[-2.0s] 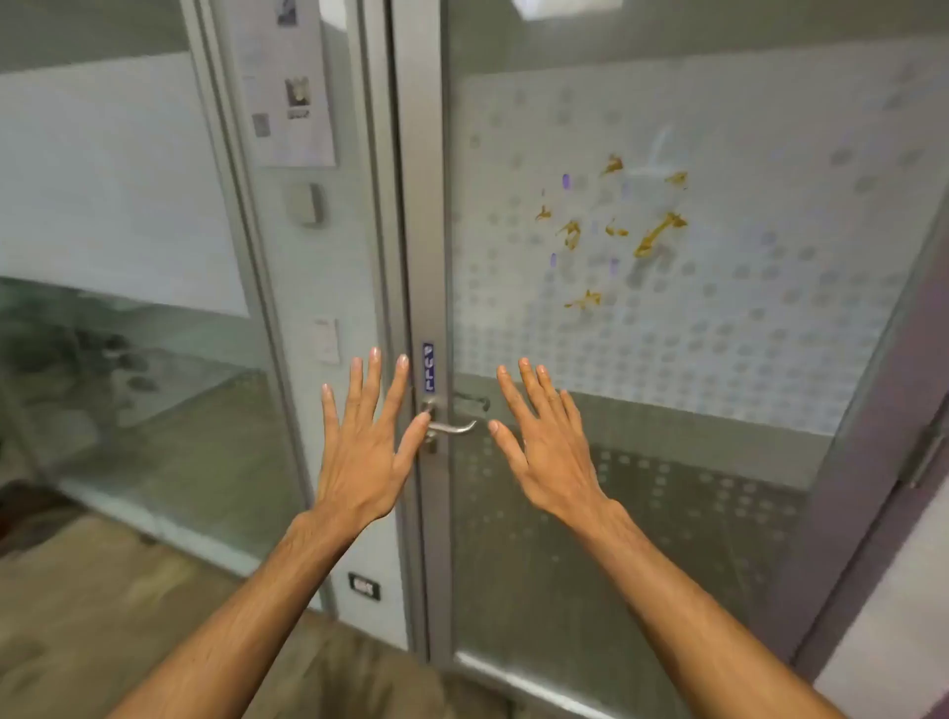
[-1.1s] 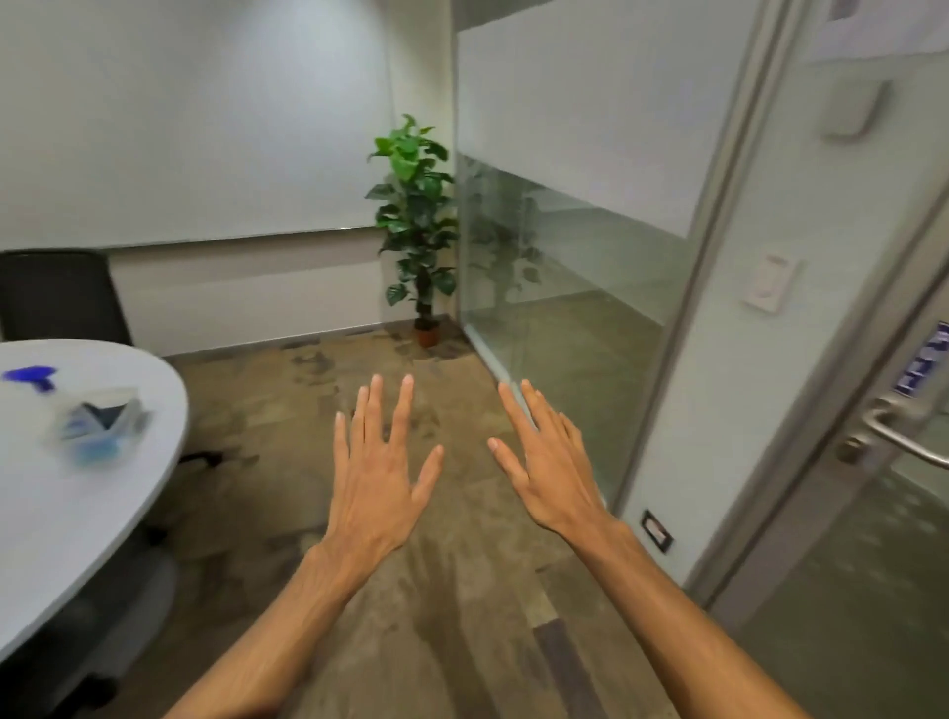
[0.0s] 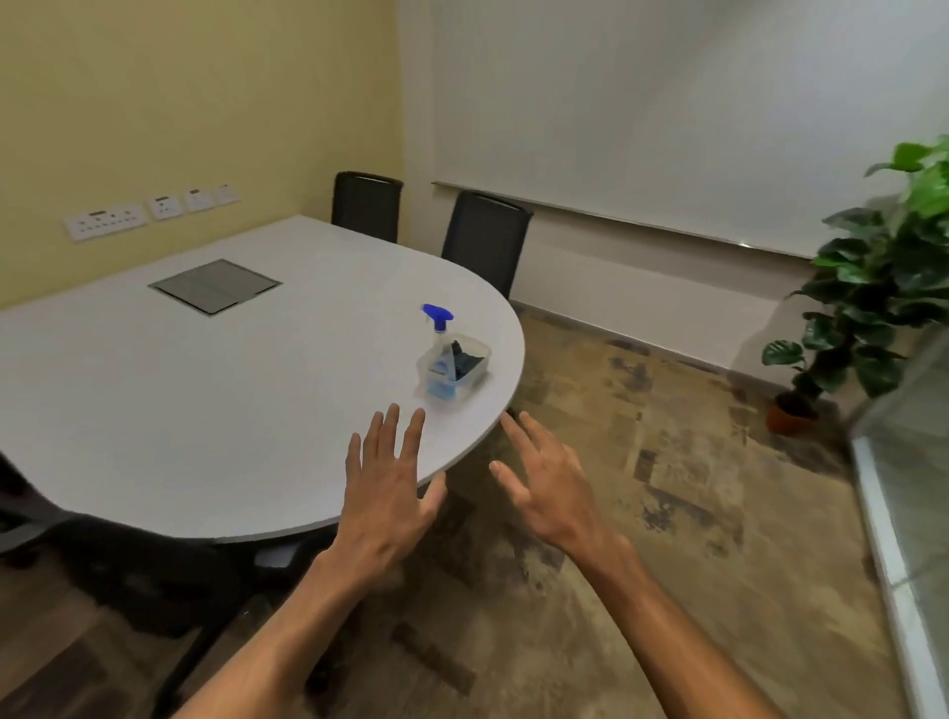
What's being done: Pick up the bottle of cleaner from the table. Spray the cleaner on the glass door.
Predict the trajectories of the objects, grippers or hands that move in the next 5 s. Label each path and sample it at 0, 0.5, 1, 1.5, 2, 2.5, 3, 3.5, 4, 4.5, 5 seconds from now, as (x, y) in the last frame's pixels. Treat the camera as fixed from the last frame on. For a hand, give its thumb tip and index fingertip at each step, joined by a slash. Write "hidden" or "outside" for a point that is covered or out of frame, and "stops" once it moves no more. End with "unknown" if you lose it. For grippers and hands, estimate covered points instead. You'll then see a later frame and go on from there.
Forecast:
spray bottle with blue nozzle: (440, 354) (440, 354) (440, 354) (440, 354) (439, 353) (443, 330) (462, 315) (494, 331) (570, 367) (667, 493) outside
left hand: (445, 467)/(415, 400) (457, 401)/(428, 364) (443, 343)/(421, 320) (435, 336)/(412, 321) (428, 340)/(404, 330) (432, 328)/(407, 317) (445, 310)/(425, 293) (473, 315)/(464, 294) (541, 341)/(545, 317) (630, 446)/(653, 410) outside/(830, 688)
right hand: (492, 459)/(506, 409) (485, 386)/(491, 355) (462, 341)/(466, 327) (447, 342)/(453, 332) (435, 346)/(439, 335) (435, 316)/(439, 306) (452, 295)/(461, 279) (483, 302)/(498, 295) (561, 329)/(576, 322) (670, 440)/(693, 447) outside

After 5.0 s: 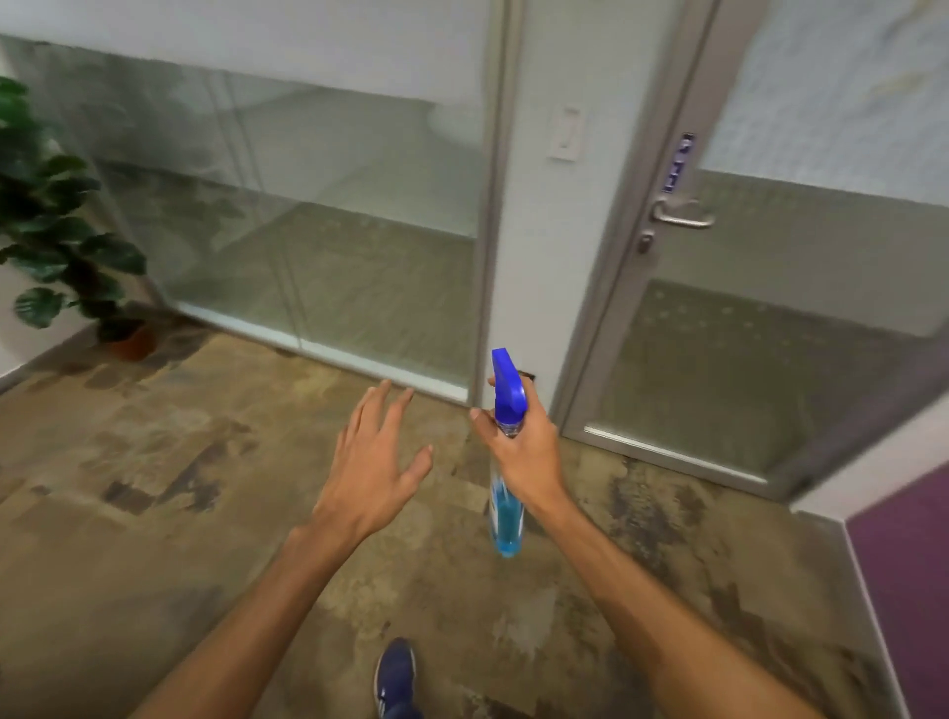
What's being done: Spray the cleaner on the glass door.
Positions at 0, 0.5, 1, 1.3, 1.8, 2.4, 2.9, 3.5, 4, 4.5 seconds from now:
spray bottle with blue nozzle: (507, 454) (720, 444) (844, 354) (881, 313) (947, 229) outside outside outside outside outside
left hand: (428, 445)/(405, 388) (654, 404)/(647, 349) (777, 323)/(775, 275) (823, 270)/(826, 221) (883, 193)/(894, 135) outside outside outside outside outside
right hand: (470, 410)/(487, 389) (707, 387)/(730, 369) (832, 303)/(865, 292) (878, 257)/(901, 254) (946, 176)/outside outside outside outside outside outside

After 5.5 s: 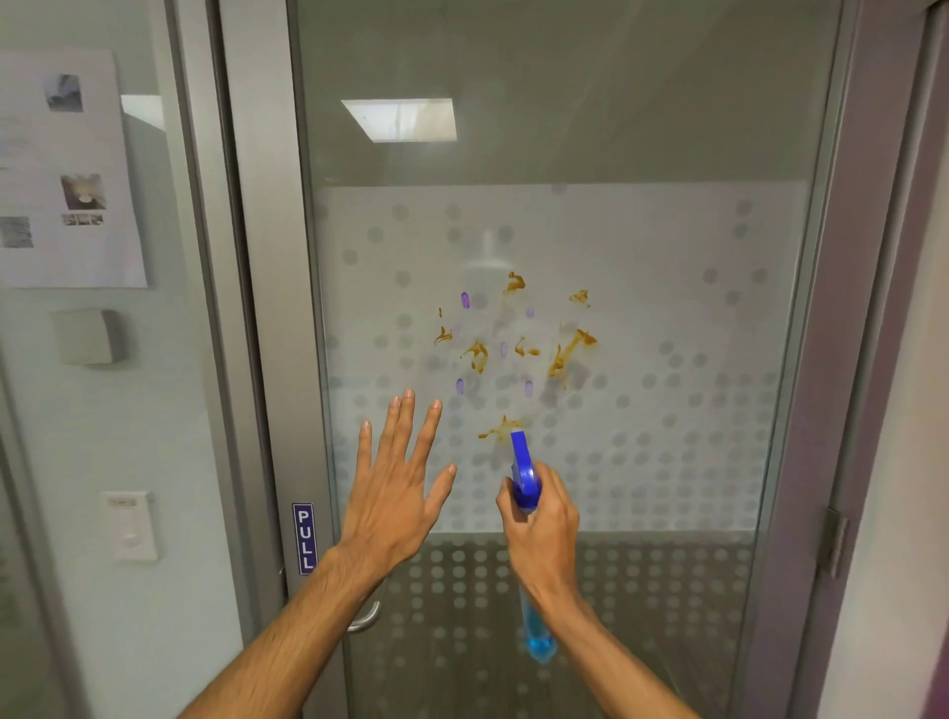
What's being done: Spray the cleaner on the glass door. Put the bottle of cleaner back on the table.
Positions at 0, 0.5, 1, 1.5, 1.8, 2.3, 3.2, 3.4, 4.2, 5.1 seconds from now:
spray bottle with blue nozzle: (532, 546) (544, 601) (443, 698) outside outside hidden hidden hidden hidden hidden
left hand: (453, 466)/(429, 402) (454, 550)/(425, 478) outside/(313, 625) outside unknown
right hand: (502, 485)/(511, 478) (513, 534)/(522, 533) (402, 667)/(407, 630) outside unknown

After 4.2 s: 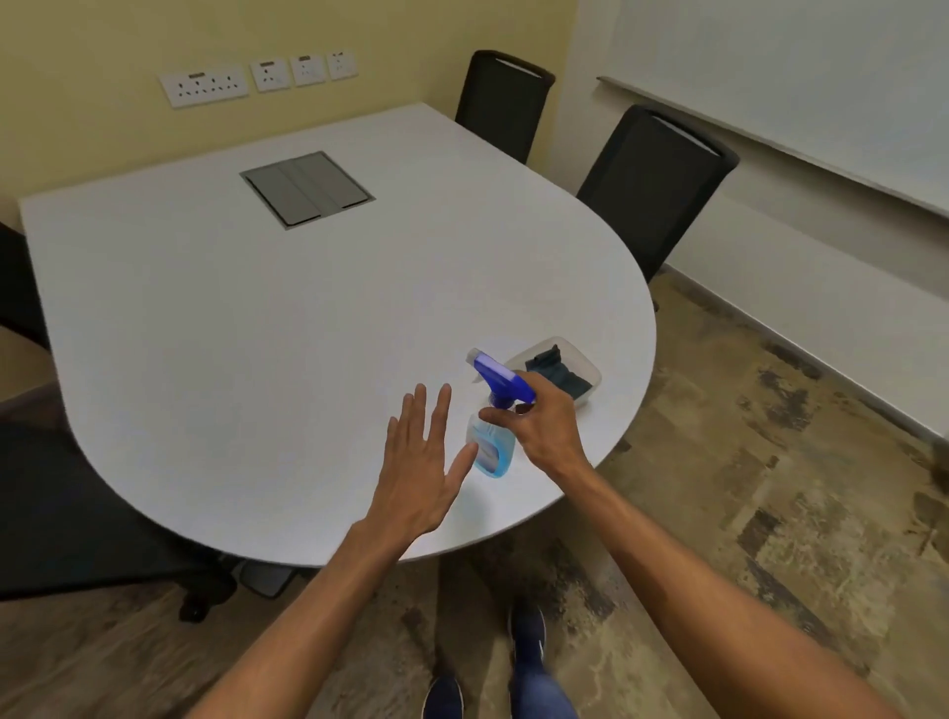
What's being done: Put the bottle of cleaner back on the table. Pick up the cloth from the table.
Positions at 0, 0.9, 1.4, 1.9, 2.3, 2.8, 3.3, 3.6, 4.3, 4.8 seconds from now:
spray bottle with blue nozzle: (497, 420) (476, 392) stops
dark blue cloth: (559, 374) (559, 374) (559, 374) (559, 374) (543, 381) (537, 384) (560, 346) (584, 325) (633, 358) (744, 473)
left hand: (476, 443)/(444, 385) (478, 406)/(440, 370) (506, 429)/(480, 399) (569, 408)/(536, 358) (560, 404)/(514, 350) (558, 404)/(507, 354) (561, 402)/(508, 350) (573, 349)/(554, 338) (629, 355)/(627, 342) (732, 483)/(739, 469)
right hand: (483, 409)/(500, 381) (466, 385)/(477, 365) (493, 399)/(496, 365) (561, 373)/(561, 367) (554, 376)/(559, 360) (547, 383)/(547, 369) (568, 345)/(570, 331) (591, 327)/(597, 315) (637, 387)/(669, 360) (732, 495)/(791, 494)

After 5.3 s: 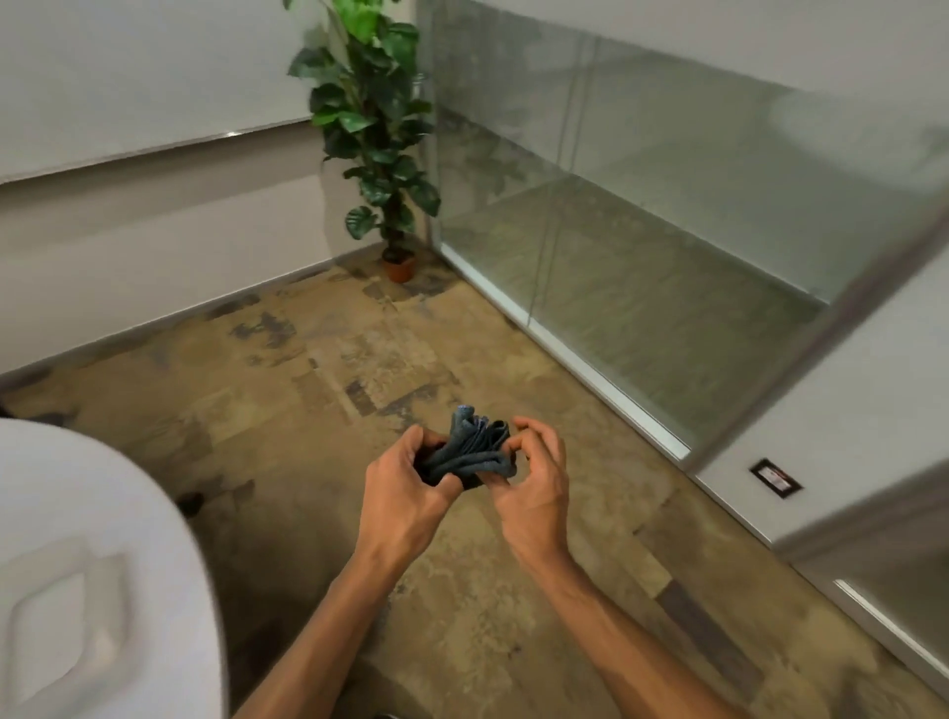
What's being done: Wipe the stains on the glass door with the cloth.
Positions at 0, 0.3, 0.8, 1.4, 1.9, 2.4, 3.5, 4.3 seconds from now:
dark blue cloth: (467, 451) (619, 493) (921, 621) outside outside outside outside outside
left hand: (453, 484)/(448, 467) (595, 518)/(598, 501) (881, 617)/(833, 573) outside outside outside outside outside
right hand: (479, 470)/(502, 461) (625, 506)/(675, 475) outside outside outside outside outside outside

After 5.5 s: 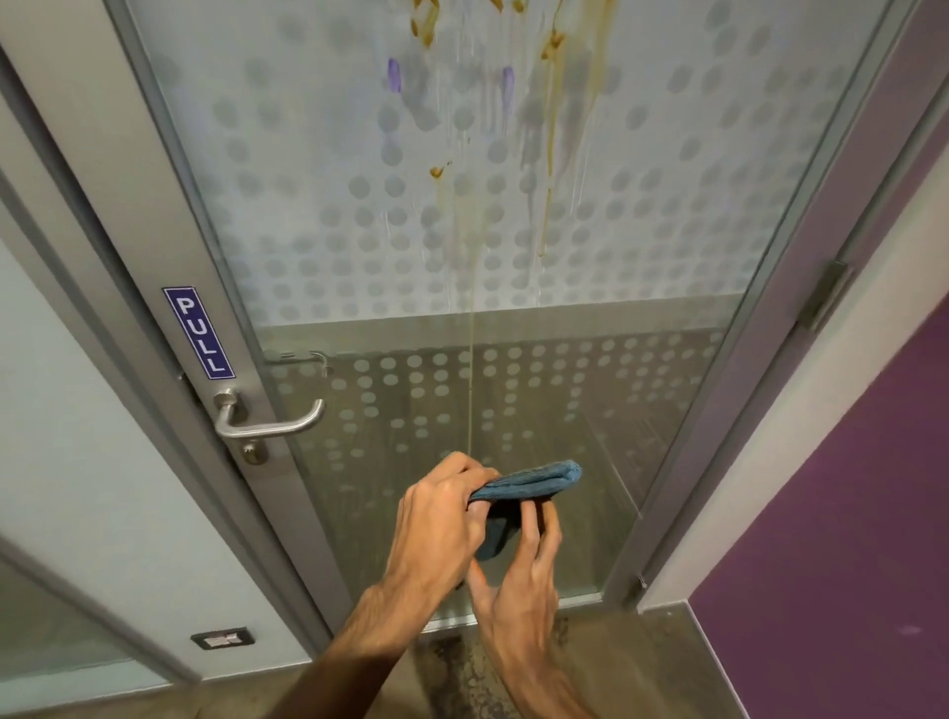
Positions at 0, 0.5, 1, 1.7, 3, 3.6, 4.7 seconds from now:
dark blue cloth: (515, 501) (492, 483) (466, 471) (476, 362) (567, 290) (524, 222) (585, 167)
left hand: (480, 493)/(502, 475) (473, 470)/(465, 446) (435, 424)/(419, 391) (414, 368)/(388, 328) (388, 277)/(353, 225) stops
right hand: (458, 556)/(526, 498) (478, 500)/(503, 473) (450, 487)/(482, 453) (451, 368)/(498, 338) (540, 267)/(594, 252) (494, 226)/(511, 175) (547, 174)/(564, 114)

